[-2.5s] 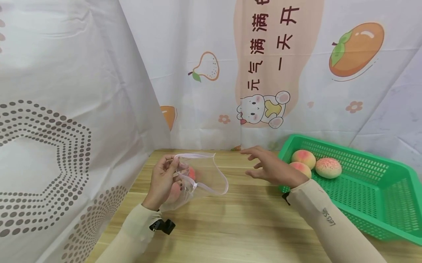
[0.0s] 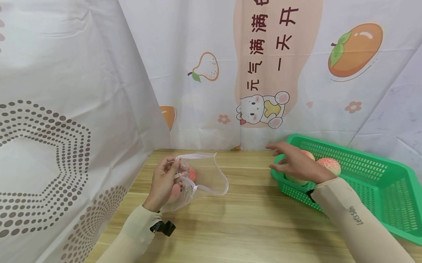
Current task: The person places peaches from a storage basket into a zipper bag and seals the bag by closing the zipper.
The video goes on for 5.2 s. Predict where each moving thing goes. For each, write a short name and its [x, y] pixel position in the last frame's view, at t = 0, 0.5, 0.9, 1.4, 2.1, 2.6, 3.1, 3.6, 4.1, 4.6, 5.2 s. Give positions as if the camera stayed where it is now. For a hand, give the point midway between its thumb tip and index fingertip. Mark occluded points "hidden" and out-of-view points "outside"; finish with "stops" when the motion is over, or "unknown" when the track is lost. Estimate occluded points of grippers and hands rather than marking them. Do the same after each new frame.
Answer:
right hand: [268, 158] [274, 157] [279, 157] [284, 156] [288, 157] [293, 157] [295, 159] [297, 162] [299, 166] [299, 170] [297, 173]

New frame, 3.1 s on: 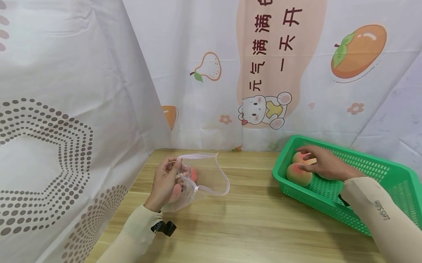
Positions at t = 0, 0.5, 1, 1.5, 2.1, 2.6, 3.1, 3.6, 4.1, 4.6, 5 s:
smooth yellow-pink peach: [299, 175] [299, 175] [299, 175] [299, 175] [299, 175] [298, 175] [297, 176] [297, 175] [299, 170] [298, 166] [297, 165]
right hand: [297, 160] [299, 163] [300, 167] [301, 171] [299, 174] [297, 174] [297, 176] [297, 175] [299, 170] [299, 166] [298, 164]

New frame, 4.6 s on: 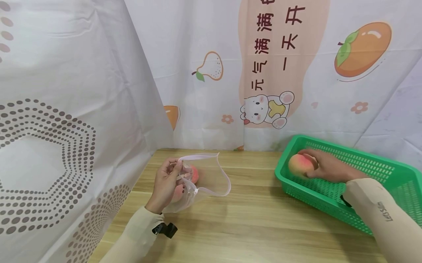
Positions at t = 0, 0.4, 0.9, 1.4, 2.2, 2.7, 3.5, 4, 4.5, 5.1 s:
smooth yellow-pink peach: [301, 166] [300, 164] [298, 163] [296, 163] [289, 163] [283, 164] [275, 164] [270, 164] [266, 166] [263, 167]
right hand: [302, 166] [300, 164] [298, 162] [295, 163] [287, 164] [281, 166] [274, 165] [268, 166] [265, 166] [260, 168]

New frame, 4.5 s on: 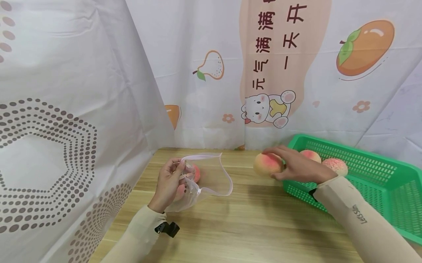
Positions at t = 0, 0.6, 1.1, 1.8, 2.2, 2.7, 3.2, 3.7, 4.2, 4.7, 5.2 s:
smooth yellow-pink peach: [267, 165] [264, 166] [259, 168] [252, 171] [248, 172] [241, 175] [235, 178] [230, 180] [190, 191] stops
right hand: [266, 166] [261, 168] [257, 170] [251, 174] [247, 175] [240, 177] [233, 182] [227, 184] [224, 174] [237, 171] [245, 168]

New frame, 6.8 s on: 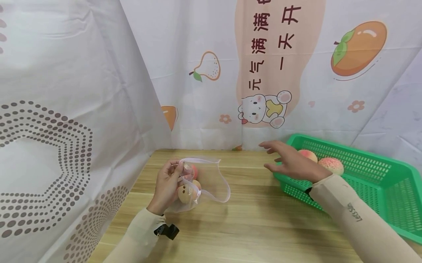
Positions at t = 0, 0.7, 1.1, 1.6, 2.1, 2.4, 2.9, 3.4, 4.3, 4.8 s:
right hand: [262, 156] [270, 153] [273, 152] [278, 150] [283, 148] [287, 147] [292, 146] [298, 147] [305, 150] [311, 150]

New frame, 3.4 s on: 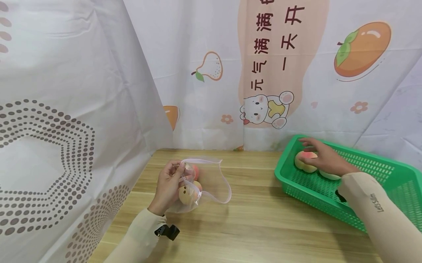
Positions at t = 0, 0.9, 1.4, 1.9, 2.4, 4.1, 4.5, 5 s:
right hand: [300, 148] [307, 151] [313, 151] [320, 152] [326, 153] [335, 168] [335, 170] [337, 165]

